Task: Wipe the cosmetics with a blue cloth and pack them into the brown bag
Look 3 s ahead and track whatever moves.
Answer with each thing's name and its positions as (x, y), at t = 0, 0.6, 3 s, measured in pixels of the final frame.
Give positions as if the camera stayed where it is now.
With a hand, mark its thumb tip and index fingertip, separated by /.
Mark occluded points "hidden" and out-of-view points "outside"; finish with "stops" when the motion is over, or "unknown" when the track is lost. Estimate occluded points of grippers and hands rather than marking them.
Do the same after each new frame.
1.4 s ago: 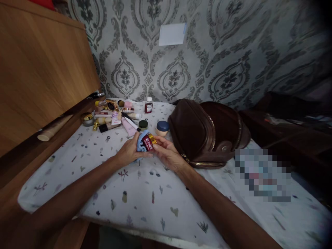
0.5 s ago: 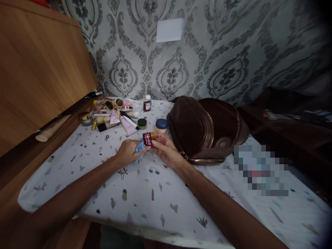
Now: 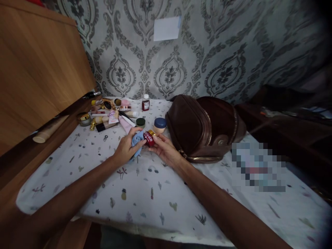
blue cloth: (137, 142) (136, 140) (191, 135)
red jar with gold lid: (150, 138) (150, 139) (255, 100)
left hand: (145, 141)/(142, 131) (142, 137)/(144, 132) (197, 123)/(202, 121)
right hand: (152, 137)/(152, 135) (148, 143)/(150, 135) (255, 106)/(256, 92)

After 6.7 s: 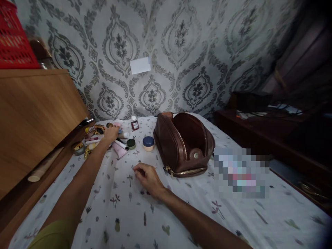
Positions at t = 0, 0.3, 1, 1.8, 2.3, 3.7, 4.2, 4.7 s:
blue cloth: (117, 129) (116, 129) (131, 144) (123, 134) (120, 129) (118, 161) (132, 173) (125, 168)
small pink jar: (117, 127) (117, 127) (117, 127) hidden hidden (136, 167) (133, 171) (130, 176)
left hand: (116, 133)/(119, 130) (118, 129)/(118, 126) (134, 142)/(132, 140) (119, 128)/(119, 123) (119, 128)/(119, 123) (119, 158)/(118, 148) (128, 169)/(137, 161) (125, 163)/(128, 161)
right hand: (137, 173)/(131, 172) (137, 172)/(132, 172) (137, 173)/(132, 173) (138, 172)/(132, 173) (138, 172)/(133, 172) (131, 172)/(131, 163) (129, 181)/(133, 166) (125, 192)/(127, 163)

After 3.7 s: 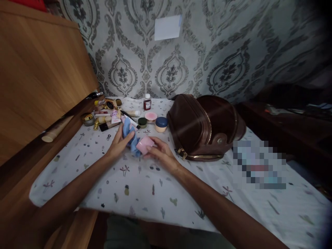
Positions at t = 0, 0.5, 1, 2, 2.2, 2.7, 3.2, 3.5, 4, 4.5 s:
blue cloth: (131, 135) (146, 148) (138, 143) (138, 152) (137, 146) (136, 154) (135, 145) (137, 146) (138, 150) (136, 152)
small pink jar: (145, 145) (142, 149) (138, 153) (149, 144) (146, 149) (149, 144) (145, 146) (146, 148) (150, 142) (146, 144)
left hand: (133, 132)/(132, 123) (143, 143)/(151, 138) (140, 137)/(141, 136) (143, 146)/(143, 141) (145, 150)/(144, 138) (147, 147)/(134, 154) (147, 150)/(140, 138) (146, 151)/(143, 145) (144, 144)/(144, 139) (142, 144)/(144, 139)
right hand: (146, 146)/(145, 139) (142, 155)/(146, 142) (138, 164)/(142, 137) (141, 153)/(148, 140) (140, 156)/(143, 144) (146, 151)/(146, 137) (140, 156)/(143, 140) (139, 158)/(143, 141) (145, 150)/(150, 135) (149, 142)/(149, 142)

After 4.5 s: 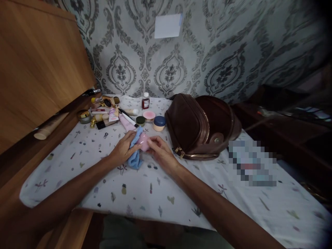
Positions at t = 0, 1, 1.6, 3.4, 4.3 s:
blue cloth: (135, 150) (130, 157) (127, 161) (195, 142) (192, 143)
small pink jar: (144, 142) (139, 148) (145, 141) hidden (200, 130)
left hand: (141, 142)/(142, 138) (141, 160)/(140, 144) (138, 145)/(134, 154) (194, 140)/(208, 129) (185, 140)/(209, 129)
right hand: (148, 140)/(148, 140) (138, 158)/(141, 142) (142, 151)/(145, 134) (187, 110)/(186, 107) (226, 157)/(222, 154)

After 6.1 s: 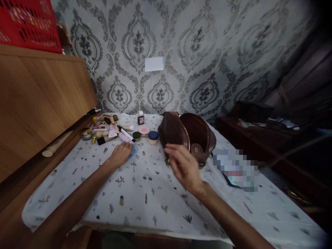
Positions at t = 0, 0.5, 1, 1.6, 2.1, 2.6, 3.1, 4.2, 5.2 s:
blue cloth: (133, 150) (128, 148) (140, 136) (141, 135) (144, 150) (141, 151) (144, 145) (153, 146) (153, 154)
jar with dark green lid: (136, 136) (136, 136) hidden hidden (143, 155) (144, 157) (145, 152) hidden (146, 143)
large pale pink tube: (125, 138) (133, 145) (133, 140) stops
left hand: (128, 150)/(132, 151) (122, 145)/(128, 140) (141, 132)/(140, 129) (147, 136)/(142, 133) (150, 150)/(146, 148) (144, 148)/(142, 150) (147, 143)/(145, 146) (147, 145)/(152, 144) (150, 154)/(154, 154)
right hand: (171, 156)/(162, 150) (142, 163)/(136, 161) (144, 161)/(140, 159) (145, 157)/(143, 150) (141, 161)/(142, 147) (140, 164)/(143, 151) (157, 158)/(155, 149) (210, 164)/(204, 157) unknown

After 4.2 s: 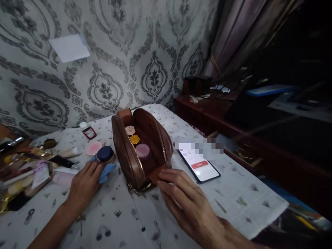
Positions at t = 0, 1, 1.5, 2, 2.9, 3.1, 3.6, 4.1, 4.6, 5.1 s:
blue cloth: (106, 171) (103, 188) (104, 187) (104, 188) (103, 188) (104, 187) (108, 184) (63, 170) (58, 170) (68, 170)
large pale pink tube: (64, 179) (64, 179) (64, 179) (64, 179) (64, 179) (64, 179) (64, 179) (64, 179) (68, 189) (68, 194)
slim white tube with black cap: (66, 171) (66, 171) (66, 171) (66, 171) (66, 171) (66, 171) (66, 171) (72, 166) (76, 162) (79, 159)
small pink and white printed tube: (40, 175) (40, 175) (40, 175) (40, 175) (40, 175) (40, 175) (40, 175) (40, 175) (55, 162) (54, 164)
left hand: (96, 175)/(104, 167) (96, 193)/(104, 188) (99, 192)/(106, 186) (101, 192)/(106, 186) (99, 192)/(105, 188) (99, 191)/(105, 187) (100, 190)/(107, 186) (59, 177)/(63, 169) (56, 180)/(61, 167) (62, 178)/(68, 167)

